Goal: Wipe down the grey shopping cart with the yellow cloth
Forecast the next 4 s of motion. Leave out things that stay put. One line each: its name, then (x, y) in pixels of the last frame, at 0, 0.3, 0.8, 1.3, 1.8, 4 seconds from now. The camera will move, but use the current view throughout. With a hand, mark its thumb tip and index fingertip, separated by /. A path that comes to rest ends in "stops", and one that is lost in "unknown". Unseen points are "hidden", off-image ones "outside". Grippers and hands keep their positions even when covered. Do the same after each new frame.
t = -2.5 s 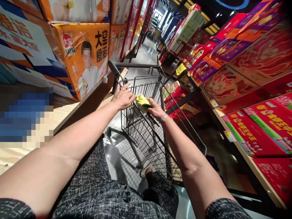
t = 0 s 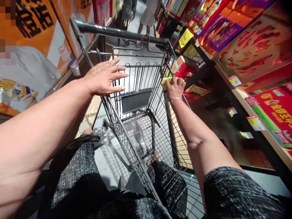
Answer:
yellow cloth: (166, 82) (153, 109) (132, 124) (125, 109) (138, 133) (142, 144)
left hand: (124, 88)/(126, 74) (123, 89)/(124, 77) (125, 88)/(124, 78) (127, 87)/(127, 80) (127, 85)/(125, 79) (134, 103)/(134, 96)
right hand: (166, 86)/(164, 82) (153, 112)/(151, 109) (130, 132)/(130, 124) (126, 118)/(126, 98) (141, 139)/(136, 131) (149, 149)/(143, 140)

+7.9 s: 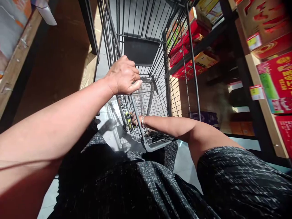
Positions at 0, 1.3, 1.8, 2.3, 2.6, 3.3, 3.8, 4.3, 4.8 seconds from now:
grey shopping cart: (148, 76) (144, 77) (147, 78) (144, 78) (146, 80) (148, 82) (156, 83) (155, 86) (161, 74)
yellow cloth: hidden hidden (165, 110) (157, 122) (149, 132) (152, 133) (152, 132) (181, 125) (185, 85)
left hand: (141, 83)/(136, 87) (148, 93)/(138, 97) (147, 93)/(138, 98) (149, 93)/(141, 97) (148, 93)/(139, 97) (148, 94)/(138, 99) (151, 102)/(138, 107) (176, 120)/(164, 115) (143, 117)/(143, 110)

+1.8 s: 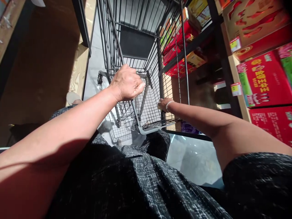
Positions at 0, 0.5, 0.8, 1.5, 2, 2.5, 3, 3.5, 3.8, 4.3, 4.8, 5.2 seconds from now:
grey shopping cart: (144, 70) (141, 70) (143, 72) (144, 74) (153, 75) (152, 78) (156, 68) (161, 67) (164, 74) (169, 86) (204, 120) (218, 137)
yellow cloth: (160, 105) (152, 115) (145, 125) (148, 124) (148, 123) (174, 117) (178, 80) (174, 67) (180, 75) (193, 81) (114, 106) (122, 96)
left hand: (144, 85)/(135, 90) (146, 85)/(138, 90) (145, 85)/(136, 89) (144, 86)/(134, 91) (147, 94)/(135, 99) (170, 111)/(160, 108) (139, 110)/(139, 103) (115, 76)/(113, 55) (90, 37)/outside (110, 65)/(110, 35) unknown

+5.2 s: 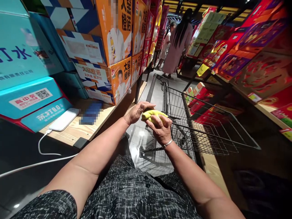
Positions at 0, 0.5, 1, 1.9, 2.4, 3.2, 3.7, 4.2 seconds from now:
grey shopping cart: (187, 123) (186, 120) (185, 120) (182, 123) (179, 122) (171, 120) (173, 121) (175, 121)
yellow cloth: (153, 116) (174, 128) (152, 111) (161, 116) (168, 121) (149, 140) (156, 134) (156, 135)
left hand: (144, 106)/(156, 107) (145, 107)/(155, 108) (143, 109)/(150, 104) (151, 121)/(155, 111) (150, 112)/(150, 110) (137, 106)/(133, 108) (147, 120)/(151, 116) (147, 120)/(150, 117)
right hand: (152, 124)/(145, 122) (176, 134)/(172, 126) (155, 118)/(150, 106) (164, 124)/(160, 112) (170, 127)/(166, 121) (153, 144)/(149, 143) (156, 141)/(149, 138) (158, 140)/(153, 136)

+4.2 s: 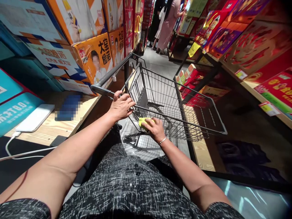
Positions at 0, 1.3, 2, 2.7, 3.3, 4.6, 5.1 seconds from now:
grey shopping cart: (162, 106) (161, 105) (161, 102) (163, 97) (161, 98) (162, 95) (163, 95)
yellow cloth: (145, 122) (170, 117) (165, 109) (158, 125) (164, 122) (175, 118) (204, 121)
left hand: (133, 109)/(136, 106) (136, 112)/(140, 105) (138, 108)/(144, 97) (155, 106)/(159, 96) (156, 105)/(162, 100) (154, 106)/(162, 100) (156, 108)/(166, 99)
right hand: (148, 127)/(143, 124) (175, 124)/(170, 113) (168, 114)/(164, 105) (159, 128)/(156, 127) (164, 128)/(160, 125) (179, 125)/(173, 117) (207, 127)/(202, 120)

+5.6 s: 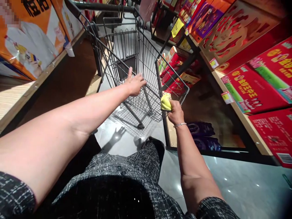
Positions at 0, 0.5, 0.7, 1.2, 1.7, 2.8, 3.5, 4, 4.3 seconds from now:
grey shopping cart: (138, 79) (137, 74) (137, 74) (138, 74) (137, 74) (139, 73) (132, 73) (125, 70) (121, 70)
yellow cloth: (166, 103) (144, 112) (145, 118) (162, 106) (148, 120) (161, 102) (117, 103) (107, 112) (115, 104)
left hand: (142, 92)/(147, 83) (141, 91)/(147, 85) (140, 92)/(148, 85) (139, 93)/(148, 85) (138, 95)/(147, 85) (138, 92)/(147, 81) (122, 89)/(124, 96) (115, 94)/(114, 97) (109, 84)/(111, 95)
right hand: (170, 111)/(167, 100) (143, 115)/(141, 113) (145, 121)/(142, 118) (160, 111)/(156, 106) (153, 123)/(147, 118) (163, 106)/(160, 103) (119, 109)/(113, 108) (113, 113)/(108, 112) (118, 110)/(111, 108)

